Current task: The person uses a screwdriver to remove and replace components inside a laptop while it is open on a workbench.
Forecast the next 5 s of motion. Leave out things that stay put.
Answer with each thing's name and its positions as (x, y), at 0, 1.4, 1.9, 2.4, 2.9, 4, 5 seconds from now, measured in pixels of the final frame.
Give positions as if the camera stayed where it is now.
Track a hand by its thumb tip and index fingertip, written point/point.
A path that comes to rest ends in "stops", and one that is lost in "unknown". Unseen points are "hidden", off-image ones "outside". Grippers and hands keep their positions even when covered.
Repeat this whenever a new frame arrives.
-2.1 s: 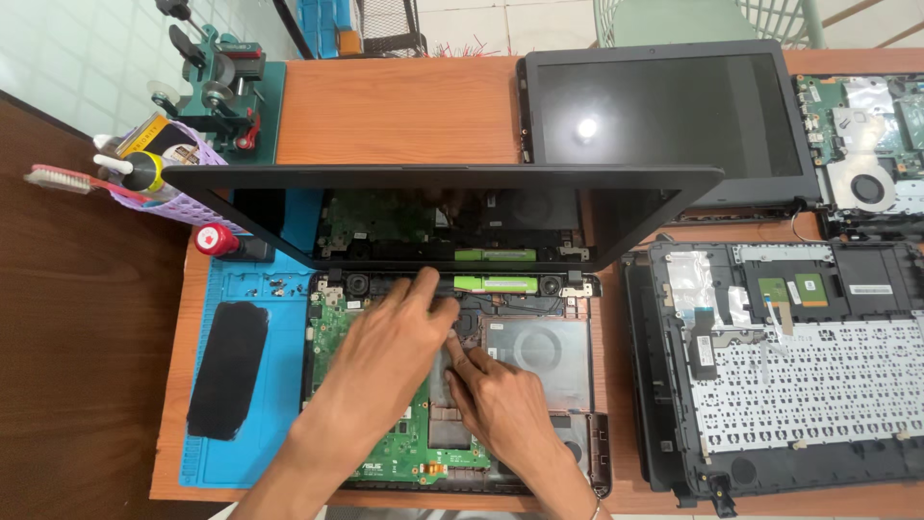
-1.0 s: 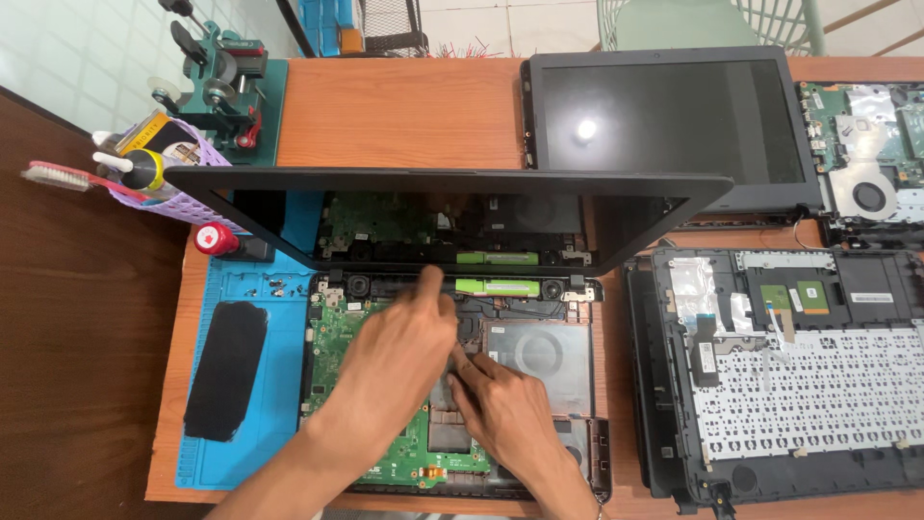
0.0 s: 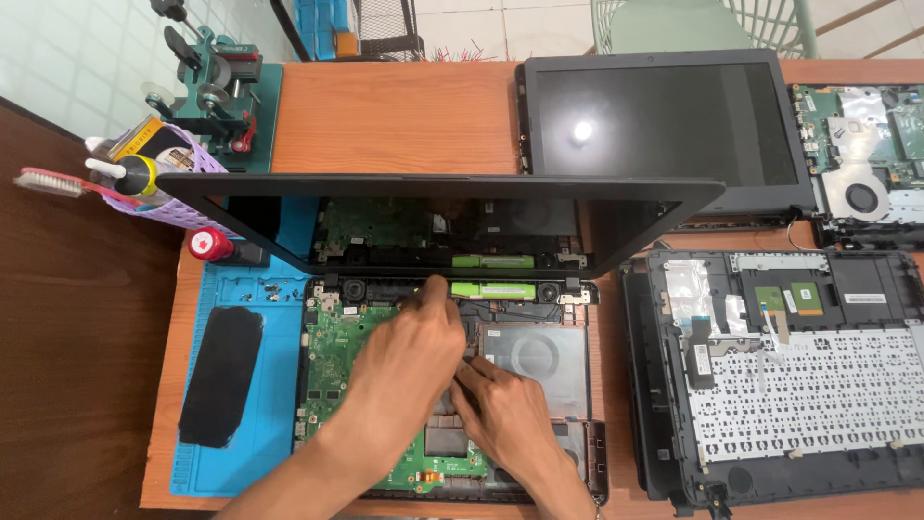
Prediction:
green and black precision screwdriver: hidden hidden hidden hidden (359, 353) (239, 341) (227, 346)
left hand: (416, 349)/(422, 332) (414, 347)/(429, 317) (443, 336)/(431, 317) (400, 355)/(419, 321) (358, 367)/(341, 364) (225, 360)/(226, 342) (221, 358)/(220, 342)
right hand: (459, 389)/(464, 383) (458, 387)/(460, 373) (459, 385)/(457, 360) (458, 385)/(453, 348) (435, 383)/(433, 349) (294, 357)/(298, 303) (288, 355)/(287, 306)

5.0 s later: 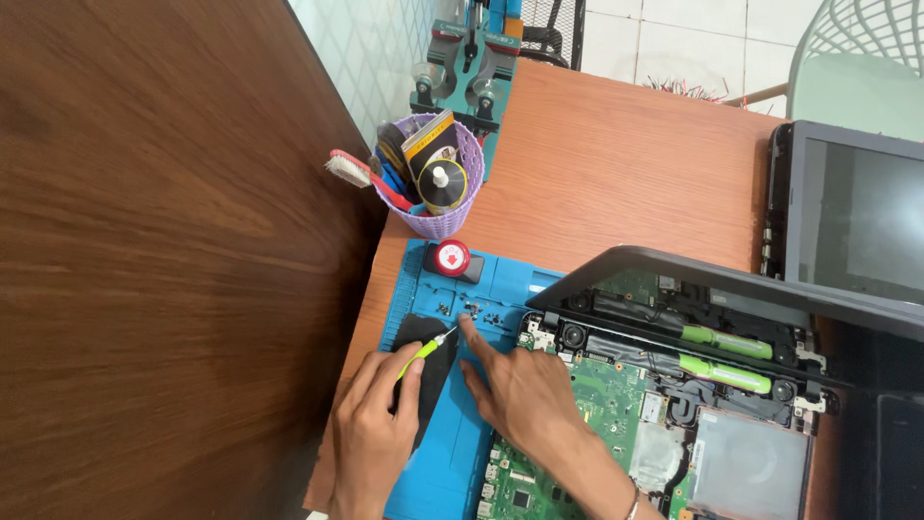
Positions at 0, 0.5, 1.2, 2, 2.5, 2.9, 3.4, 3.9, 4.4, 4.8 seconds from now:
green and black precision screwdriver: (424, 351) (402, 347) (399, 350) (411, 355) (423, 379) (470, 412) (585, 461) (625, 451) (639, 430) (643, 422)
left hand: (419, 364)/(417, 345) (391, 358)/(389, 342) (389, 360)/(388, 343) (397, 364)/(398, 348) (405, 384)/(406, 373) (452, 419)/(451, 407) (573, 470)/(564, 449) (621, 461)/(604, 446) (636, 438)/(617, 424) (636, 430)/(620, 416)
right hand: (468, 370)/(469, 314) (465, 367)/(469, 310) (459, 349)/(464, 308) (466, 332)/(466, 307) (478, 351)/(480, 340) (529, 386)/(528, 370) (613, 449)/(619, 440) (640, 437)/(646, 398) (627, 449)/(644, 402) (639, 455)/(646, 406)

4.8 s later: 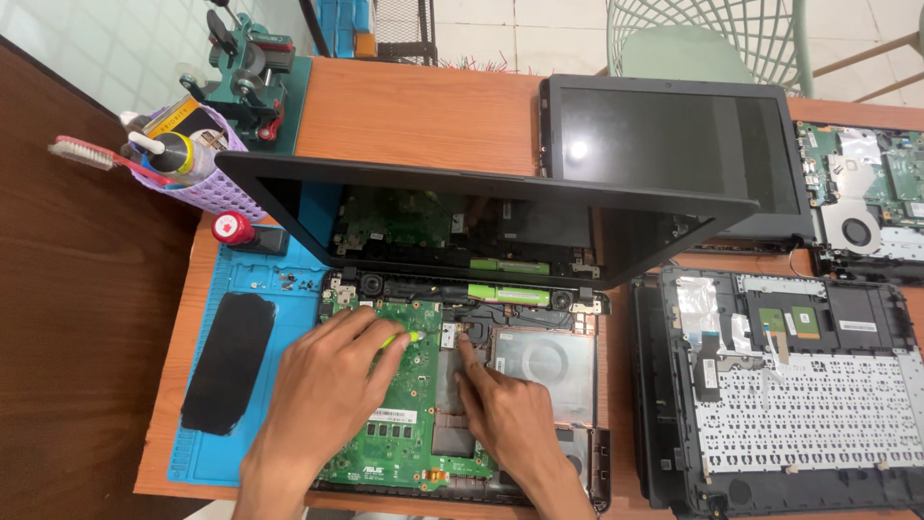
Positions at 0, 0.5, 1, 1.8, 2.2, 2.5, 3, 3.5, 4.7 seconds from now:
green and black precision screwdriver: (411, 337) (420, 329) (429, 325) hidden hidden hidden hidden hidden hidden
left hand: (400, 343)/(394, 336) (411, 332)/(403, 326) (422, 330)/(412, 321) (420, 337)/(441, 321) (427, 340)/(449, 321) (434, 334)/(448, 309) (450, 331)/(458, 315) (439, 336)/(450, 311) (452, 322)/(434, 305)

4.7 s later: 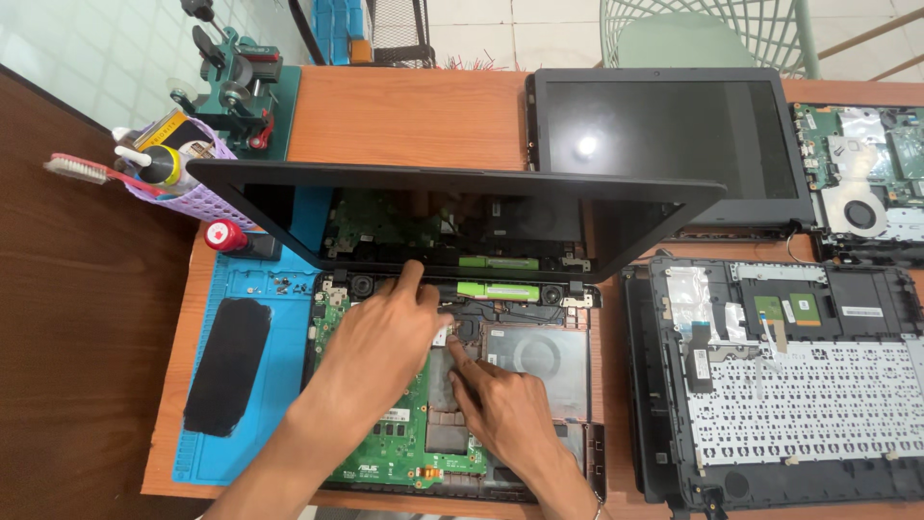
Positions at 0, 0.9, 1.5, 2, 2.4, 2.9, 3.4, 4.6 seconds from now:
green and black precision screwdriver: hidden hidden (252, 362) (243, 333) (235, 333) (224, 343) (277, 347) (301, 353)
left hand: (439, 320)/(420, 304) (400, 329)/(414, 304) (243, 375)/(241, 358) (232, 352)/(230, 332) (222, 351)/(223, 331) (215, 362)/(241, 372) (261, 352)/(297, 351) (287, 356)/(312, 372)
right hand: (457, 378)/(452, 340) (457, 379)/(453, 340) (356, 370)/(355, 328) (296, 352)/(300, 298) (299, 348)/(306, 296) (324, 338)/(334, 331) (430, 332)/(431, 315) (536, 364)/(590, 318)

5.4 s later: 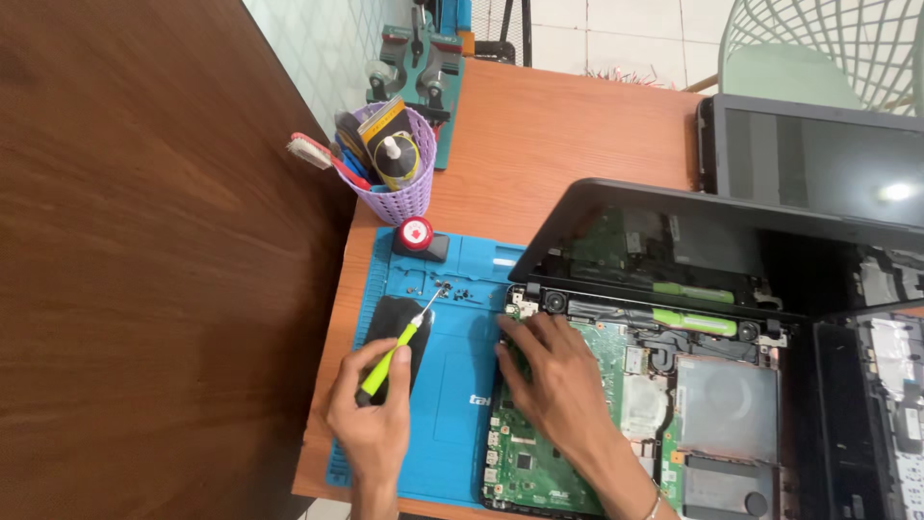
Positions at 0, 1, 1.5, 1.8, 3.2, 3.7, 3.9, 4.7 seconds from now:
green and black precision screwdriver: (400, 344) (403, 313) (417, 316) (430, 316) (429, 337) (517, 373) (552, 374) (617, 343)
left hand: (403, 349)/(390, 341) (414, 310)/(401, 301) (427, 319)/(415, 304) (438, 319)/(427, 303) (425, 336)/(424, 328) (517, 367)/(512, 365) (558, 371)/(549, 367) (638, 347)/(622, 337)
right hand: (505, 353)/(505, 319) (474, 325)/(471, 292) (476, 327)/(475, 296) (476, 326)/(475, 300) (501, 337)/(499, 327) (572, 389)/(570, 381) (600, 399)/(599, 362) (634, 400)/(630, 361)

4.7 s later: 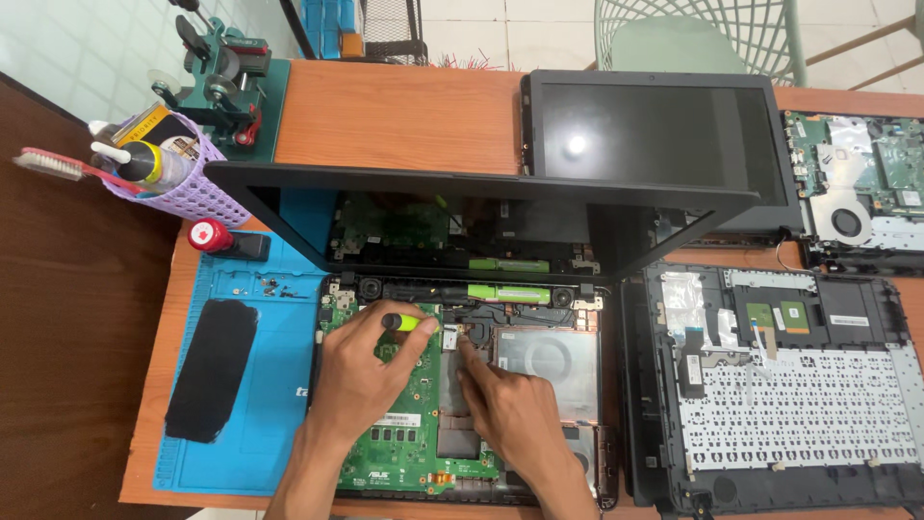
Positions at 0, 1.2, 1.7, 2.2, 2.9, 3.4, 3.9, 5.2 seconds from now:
green and black precision screwdriver: (410, 324) (429, 317) (439, 320) (444, 322) hidden hidden hidden hidden
left hand: (429, 325)/(417, 318) (450, 321)/(435, 314) (456, 327)/(440, 317) (447, 327)/(445, 319) (443, 333)/(451, 328) (442, 331)/(453, 318) stops

